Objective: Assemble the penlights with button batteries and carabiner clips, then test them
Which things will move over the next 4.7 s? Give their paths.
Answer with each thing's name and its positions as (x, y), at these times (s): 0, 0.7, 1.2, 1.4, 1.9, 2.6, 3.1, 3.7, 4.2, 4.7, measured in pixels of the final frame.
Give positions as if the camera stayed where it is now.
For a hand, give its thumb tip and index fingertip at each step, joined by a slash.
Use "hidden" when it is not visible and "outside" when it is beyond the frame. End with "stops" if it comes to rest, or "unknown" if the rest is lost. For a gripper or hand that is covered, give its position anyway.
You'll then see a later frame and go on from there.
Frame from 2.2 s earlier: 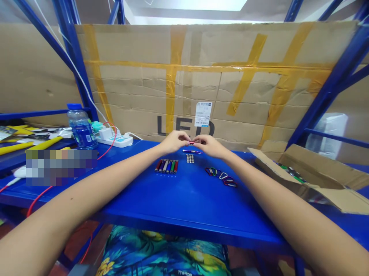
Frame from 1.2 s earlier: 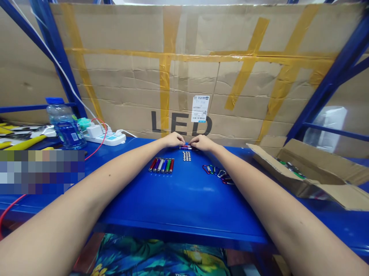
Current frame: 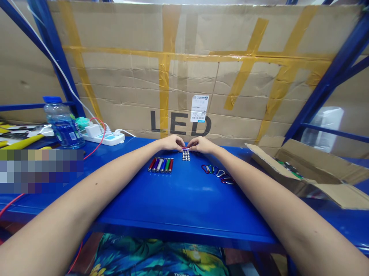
red penlight: (171, 165) (171, 165) (171, 165) (171, 165) (171, 165) (171, 165) (176, 161) (207, 150) (201, 156) (200, 156)
left hand: (182, 151)/(185, 147) (182, 148)/(185, 148) (181, 147)/(185, 147) (181, 147)/(184, 147) (176, 148)/(177, 148) (171, 157)/(171, 159) (172, 154)/(172, 156) (179, 155)/(182, 158) (178, 155)/(185, 157) (177, 155)/(181, 157)
right hand: (190, 149)/(187, 149) (190, 147)/(186, 148) (190, 146)/(186, 148) (190, 146)/(186, 148) (192, 141)/(188, 144) (177, 165)/(169, 165) (174, 166)/(173, 165) (207, 155)/(204, 152) (203, 161)/(198, 158) (202, 163)/(197, 160)

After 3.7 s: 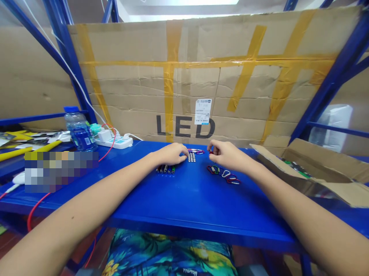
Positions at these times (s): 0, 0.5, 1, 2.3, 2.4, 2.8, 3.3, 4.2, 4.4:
red penlight: (212, 151) (206, 157) (205, 158) (202, 150) (201, 152) (200, 153) (201, 153) (199, 156) (199, 157)
left hand: (185, 157)/(188, 159) (184, 157)/(191, 159) (183, 156)/(187, 159) (190, 145)/(189, 145) (195, 146)/(194, 146) (199, 150)/(200, 151) (196, 150)/(200, 151) (184, 155)/(186, 156) (177, 154)/(178, 156)
right hand: (212, 156)/(209, 153) (208, 162)/(203, 159) (207, 163)/(202, 161) (203, 153)/(203, 151) (203, 155)/(201, 153) (200, 156)/(199, 154) (202, 156)/(200, 154) (202, 161)/(199, 159) (201, 161)/(199, 159)

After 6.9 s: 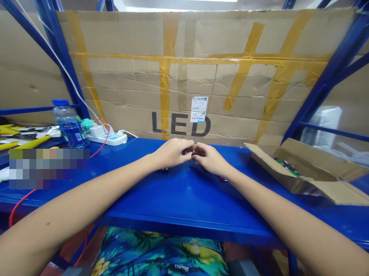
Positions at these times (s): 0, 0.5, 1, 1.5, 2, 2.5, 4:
red penlight: (194, 152) (192, 153) (196, 149) (195, 150) (194, 150) (193, 151) (188, 143)
small penlight end cap: (174, 157) (174, 157) (174, 157) (174, 157) (183, 153) (191, 148) (191, 142)
left hand: (191, 154)/(192, 154) (189, 152)/(192, 150) (203, 176)/(200, 176) (197, 178)/(196, 181) (189, 145)/(190, 146) (191, 149)/(192, 152) (189, 146)/(190, 147)
right hand: (193, 156)/(192, 155) (191, 159)/(190, 156) (192, 155)/(194, 151) (192, 153)/(193, 150) (194, 155)/(192, 152) (191, 156)/(191, 153) (193, 140)/(193, 141)

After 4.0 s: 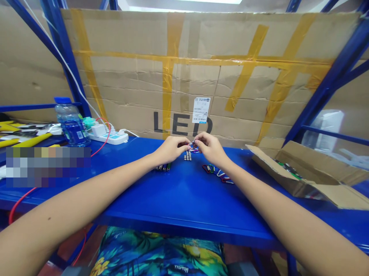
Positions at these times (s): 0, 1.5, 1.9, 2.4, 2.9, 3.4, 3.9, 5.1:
red penlight: (191, 144) (192, 145) (192, 144) (190, 147) (191, 146) (191, 146) (192, 144) (183, 140)
left hand: (191, 147)/(192, 148) (190, 144)/(191, 148) (192, 144)/(193, 147) (190, 148)/(190, 149) (188, 147)/(190, 149) (191, 145)/(189, 150) (190, 143)/(190, 149) (187, 142)/(187, 139)
right hand: (195, 141)/(195, 142) (192, 142)/(197, 144) (192, 142)/(198, 144) (193, 146)/(197, 147) (193, 144)/(198, 145) (192, 143)/(197, 145) (194, 142)/(198, 144) (202, 167)/(207, 167)

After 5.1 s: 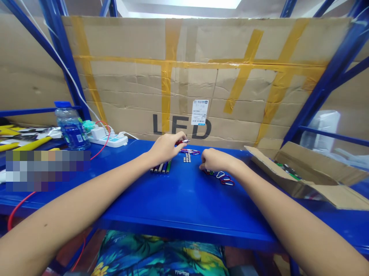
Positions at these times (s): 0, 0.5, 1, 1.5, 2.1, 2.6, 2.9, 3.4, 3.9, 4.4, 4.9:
red penlight: (181, 142) (182, 144) (184, 148) (184, 145) (185, 146) (184, 146) (181, 139) (181, 136) (187, 144) (192, 143) (190, 147)
red carabiner clip: (204, 169) (194, 167) (195, 149) (193, 147) (193, 142) (193, 141) (194, 143) (196, 147) (198, 155) hidden hidden
left hand: (185, 144)/(186, 142) (187, 147)/(188, 145) (190, 150)/(191, 148) (189, 148)/(189, 149) (189, 148)/(186, 150) (188, 147)/(185, 152) (185, 142)/(186, 142) (182, 138)/(184, 136) (189, 146)/(193, 144) (183, 129)/(187, 131) (177, 125)/(183, 134)
right hand: (201, 168)/(206, 168) (194, 171)/(199, 171) (191, 146)/(194, 149) (191, 148)/(193, 154) (195, 141)/(191, 140) (193, 143)/(189, 142) (198, 145)/(193, 144) (193, 149)/(195, 147) (191, 146)/(190, 152) (194, 144)/(203, 152) (193, 147)/(200, 155)

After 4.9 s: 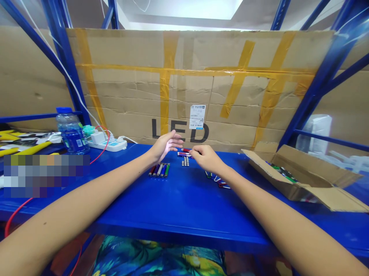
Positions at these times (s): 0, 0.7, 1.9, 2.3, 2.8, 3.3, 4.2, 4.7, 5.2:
left hand: (175, 129)/(181, 138) (171, 126)/(183, 134) (172, 126)/(183, 136) (171, 127)/(182, 136) (172, 128)/(183, 137) (174, 128)/(183, 138) (185, 145)/(186, 143) (182, 146)/(184, 147) (181, 151)/(184, 151)
right hand: (191, 151)/(197, 158) (189, 151)/(197, 159) (188, 152)/(195, 160) (189, 152)/(196, 160) (189, 151)/(198, 159) (189, 151)/(197, 159) (186, 147)/(183, 148) (190, 148)/(187, 148) (189, 151)/(188, 154)

